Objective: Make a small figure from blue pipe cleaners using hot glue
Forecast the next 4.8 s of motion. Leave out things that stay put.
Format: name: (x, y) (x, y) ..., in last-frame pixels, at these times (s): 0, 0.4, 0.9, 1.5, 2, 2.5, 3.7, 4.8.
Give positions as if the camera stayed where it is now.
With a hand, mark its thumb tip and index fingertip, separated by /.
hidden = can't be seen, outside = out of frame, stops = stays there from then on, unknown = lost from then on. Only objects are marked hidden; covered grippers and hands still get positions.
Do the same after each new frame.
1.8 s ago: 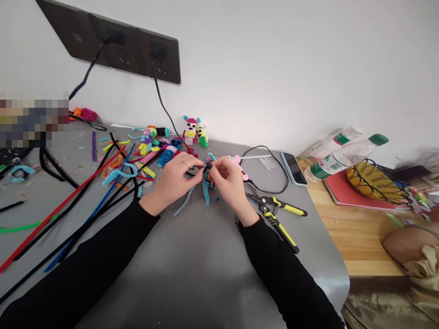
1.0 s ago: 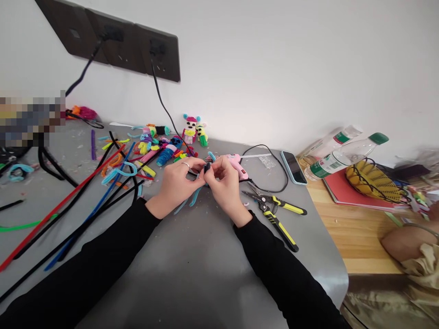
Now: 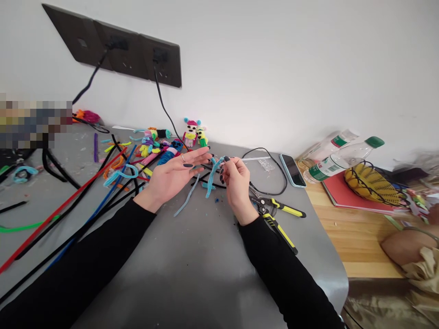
light blue folded pipe cleaner: (213, 172) (213, 171) (212, 172) (195, 159) (197, 160) (196, 160) (208, 176) (207, 170)
left hand: (190, 166)/(209, 151) (195, 156)/(201, 147) (198, 162)/(192, 138) (199, 160)/(196, 161) (201, 162)/(197, 163) (198, 163)/(193, 165) (214, 178)/(210, 181) (207, 172)/(204, 181)
right hand: (224, 160)/(229, 167) (225, 161)/(231, 169) (224, 160)/(228, 167) (223, 156)/(222, 166) (220, 161)/(226, 171) (246, 149)/(200, 152) (213, 159)/(214, 168) (215, 158)/(219, 167)

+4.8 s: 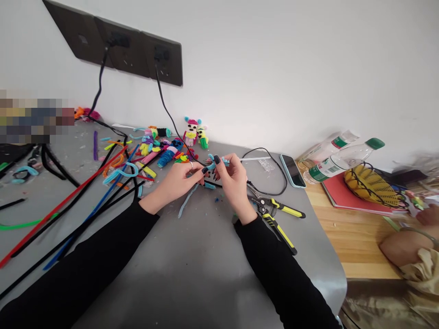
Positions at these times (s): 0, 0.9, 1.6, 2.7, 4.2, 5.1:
light blue folded pipe cleaner: (208, 168) (200, 170) (202, 160) (204, 168) (205, 163) (203, 160)
left hand: (207, 171)/(205, 179) (198, 164)/(189, 175) (213, 169)/(205, 169) (205, 170)/(209, 166) (207, 166)/(200, 160) (206, 164)/(201, 158)
right hand: (216, 157)/(219, 166) (199, 175)/(198, 169) (207, 170)/(205, 160) (210, 162)/(211, 164) (213, 159)/(214, 164) (208, 161)/(208, 163)

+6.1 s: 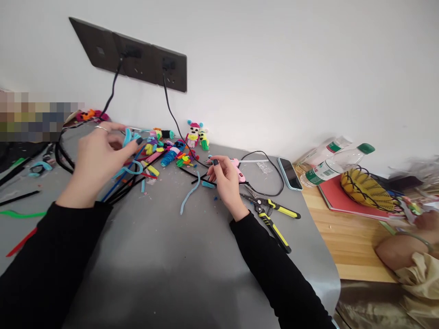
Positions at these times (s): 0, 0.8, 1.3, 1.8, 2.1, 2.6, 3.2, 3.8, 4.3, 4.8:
light blue folded pipe cleaner: (130, 139) (105, 143) (181, 155) (113, 150) (98, 155) stops
dark blue pipe cleaner: (115, 186) (112, 158) (183, 172) (222, 154) (218, 157) (227, 158) (213, 145) (219, 150) (222, 153) (235, 144)
left hand: (139, 143)/(131, 141) (107, 160)/(104, 154) (182, 167)/(184, 165) (121, 154)/(111, 145) (146, 172)/(145, 152) (145, 144)/(148, 125) (203, 146)/(206, 149) (205, 148)/(210, 148) (206, 149)/(211, 147) (206, 147)/(202, 161)
right hand: (213, 161)/(211, 160) (217, 164)/(213, 158) (209, 163)/(203, 158) (255, 152)/(249, 158) (253, 154)/(248, 160) (259, 148)/(248, 158) (242, 165)/(244, 161) (241, 167)/(240, 168) (225, 155)/(223, 152) (258, 147)/(254, 155)

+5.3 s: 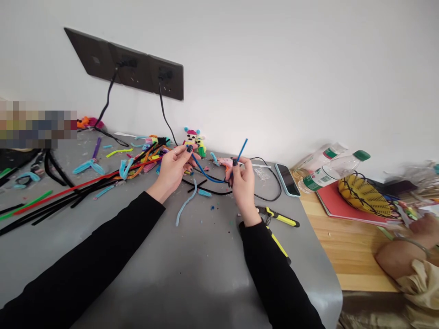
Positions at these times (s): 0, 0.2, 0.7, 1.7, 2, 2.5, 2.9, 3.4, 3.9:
dark blue pipe cleaner: (216, 180) (209, 188) (206, 175) (204, 175) (202, 167) (195, 160) (194, 163) (194, 166) (190, 167)
left hand: (197, 148)/(197, 150) (203, 151)/(202, 158) (204, 155)/(207, 158) (206, 157)/(207, 160) (195, 149)/(195, 153) (181, 140)/(180, 143) (177, 146)/(173, 142) (180, 138)/(177, 145) (183, 138)/(178, 145)
right hand: (234, 160)/(233, 161) (217, 169)/(214, 172) (213, 175)/(206, 175) (211, 177)/(204, 177) (207, 176)/(209, 177) (205, 174)/(210, 175) (208, 169)/(211, 179) (207, 172)/(209, 181) (202, 180)/(201, 179)

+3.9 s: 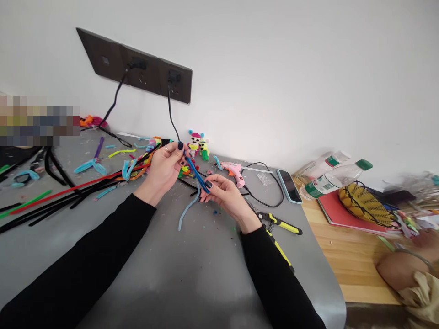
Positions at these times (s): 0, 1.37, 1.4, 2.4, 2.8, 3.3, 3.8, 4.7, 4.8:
dark blue pipe cleaner: (195, 171) (195, 169) (195, 168) (200, 165) (204, 164) (206, 165) (207, 167) (221, 181) (221, 180)
left hand: (188, 142)/(184, 149) (190, 144)/(187, 151) (190, 144)/(187, 151) (200, 149)/(197, 155) (212, 164)/(204, 164) (216, 164)/(203, 169) (215, 163)/(203, 169) (217, 178)/(222, 180) (217, 178)/(221, 181)
right hand: (207, 184)/(205, 184) (205, 187)/(206, 190) (204, 187)/(206, 190) (204, 178)/(201, 182) (208, 175)/(205, 183) (208, 173)/(206, 178) (209, 174)/(207, 179) (216, 174)/(220, 183) (216, 175)/(220, 184)

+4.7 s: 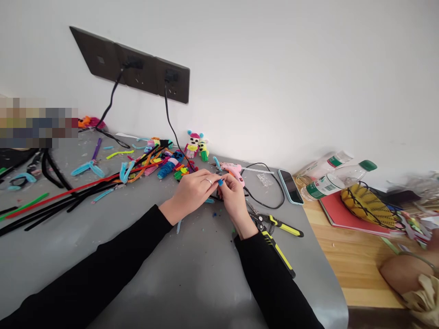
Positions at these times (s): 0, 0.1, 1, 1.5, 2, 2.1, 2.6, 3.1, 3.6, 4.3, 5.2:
dark blue pipe cleaner: (220, 183) (221, 182) (208, 174) (214, 177) (224, 174) (224, 173) (223, 173) (223, 175) (218, 180) (213, 177) (212, 177)
left hand: (216, 179)/(221, 181) (216, 179)/(221, 182) (220, 182)/(208, 182) (213, 188)/(209, 187) (223, 183)/(220, 177) (222, 185)/(219, 176) (220, 178)/(218, 179) (214, 175)/(218, 179) (208, 176)/(213, 178) (208, 173)/(211, 173) (215, 175)/(210, 176)
right hand: (215, 176)/(219, 185) (215, 176)/(220, 185) (206, 181)/(207, 175) (207, 183)/(209, 170) (225, 172)/(223, 170) (224, 172)/(223, 168) (222, 174)/(223, 168) (221, 175)/(224, 172) (218, 179)/(216, 181) (217, 179)/(210, 178) (217, 179)/(210, 182)

